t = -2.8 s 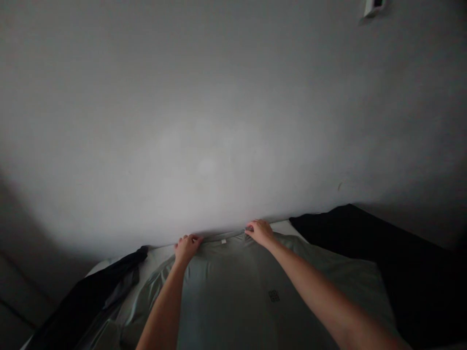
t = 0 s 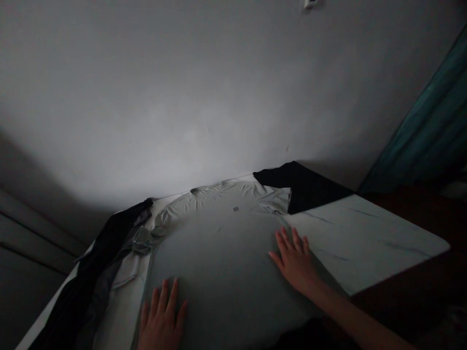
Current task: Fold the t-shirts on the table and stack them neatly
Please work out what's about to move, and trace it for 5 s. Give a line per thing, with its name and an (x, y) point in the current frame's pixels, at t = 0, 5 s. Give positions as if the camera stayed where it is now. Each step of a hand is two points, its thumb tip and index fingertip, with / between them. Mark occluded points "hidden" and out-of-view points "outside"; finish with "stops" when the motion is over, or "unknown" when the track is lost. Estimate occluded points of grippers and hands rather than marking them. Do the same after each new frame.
left hand: (184, 303)/(181, 279) (193, 299)/(196, 275)
right hand: (265, 252)/(270, 233) (254, 246)/(250, 240)

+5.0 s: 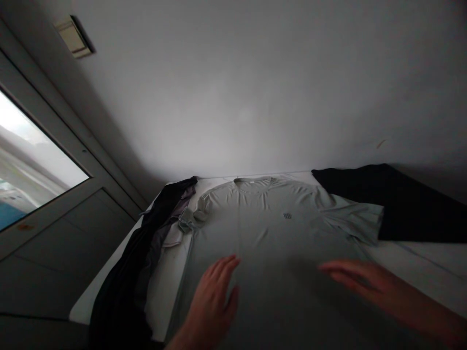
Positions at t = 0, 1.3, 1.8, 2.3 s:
left hand: (232, 291)/(236, 268) (213, 198)/(213, 191) (241, 258)/(244, 238) (204, 277)/(207, 257)
right hand: (311, 263)/(303, 252) (281, 195)/(276, 185) (276, 264)/(267, 237) (339, 280)/(338, 254)

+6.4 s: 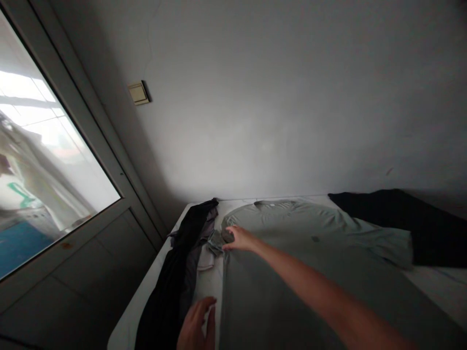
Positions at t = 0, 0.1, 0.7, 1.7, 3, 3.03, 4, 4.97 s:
grey-green t-shirt: (296, 277) (293, 275) (287, 269) (290, 269) (294, 271) (294, 270) (291, 253) (290, 246)
right hand: (225, 249)/(226, 233) (213, 251)/(214, 230) (215, 247)/(217, 242) (207, 261)/(206, 258) (214, 269)/(210, 267) (213, 269)/(210, 267) (339, 218)/(337, 208) (409, 235)/(403, 235)

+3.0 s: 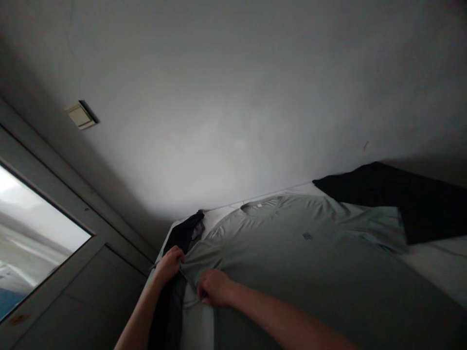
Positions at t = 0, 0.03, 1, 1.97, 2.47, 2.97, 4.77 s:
grey-green t-shirt: (290, 282) (291, 281) (286, 257) (284, 249) (291, 277) (290, 277) (298, 270)
right hand: (203, 302)/(199, 300) (202, 303)/(199, 300) (326, 207)/(323, 197) (397, 212)/(391, 213) (302, 213)/(297, 213) (199, 260)/(199, 249) (260, 228)/(263, 221)

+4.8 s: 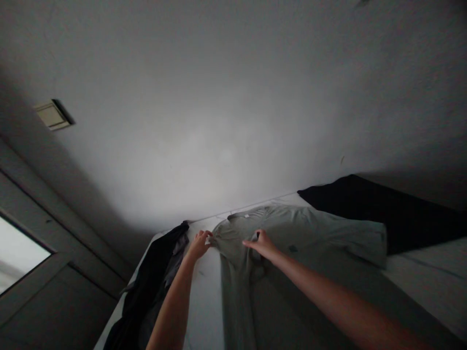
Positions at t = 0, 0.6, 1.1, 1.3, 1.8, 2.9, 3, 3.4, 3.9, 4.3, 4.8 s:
grey-green t-shirt: (285, 287) (289, 271) (290, 270) (292, 270) (285, 284) (280, 281) (281, 283) (280, 282) (281, 284) (281, 284) (285, 269)
left hand: (209, 245)/(213, 237) (220, 222)/(219, 225) (225, 226)/(221, 225) (227, 223)/(224, 222) (217, 217)/(220, 218) (221, 222)/(219, 224) (221, 222)/(219, 224) (217, 222)/(218, 218) (222, 239)/(223, 229) (221, 240)/(221, 229) (220, 224)/(220, 223)
right hand: (246, 241)/(250, 234) (251, 245)/(244, 243) (259, 253)/(251, 252) (259, 255)/(252, 254) (254, 241)/(250, 230) (261, 249)/(259, 246) (263, 248)/(262, 246) (238, 243)/(234, 239) (234, 242)/(236, 230) (222, 245)/(222, 231) (223, 244)/(220, 232)

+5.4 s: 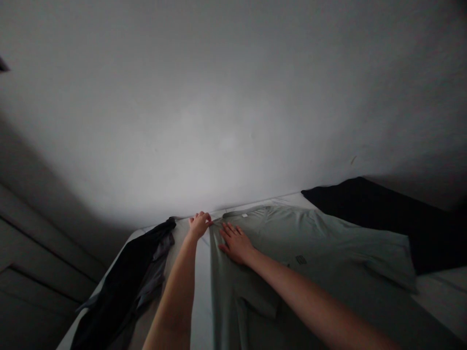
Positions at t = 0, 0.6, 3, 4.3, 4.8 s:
grey-green t-shirt: (296, 292) (291, 314) outside (298, 309) (298, 310)
left hand: (210, 222)/(210, 222) (225, 236)/(225, 223) outside (217, 227)/(216, 226) (217, 226)/(216, 225)
right hand: (219, 245)/(219, 231) (230, 259)/(229, 238) outside (272, 259)/(273, 258) (269, 258)/(267, 248)

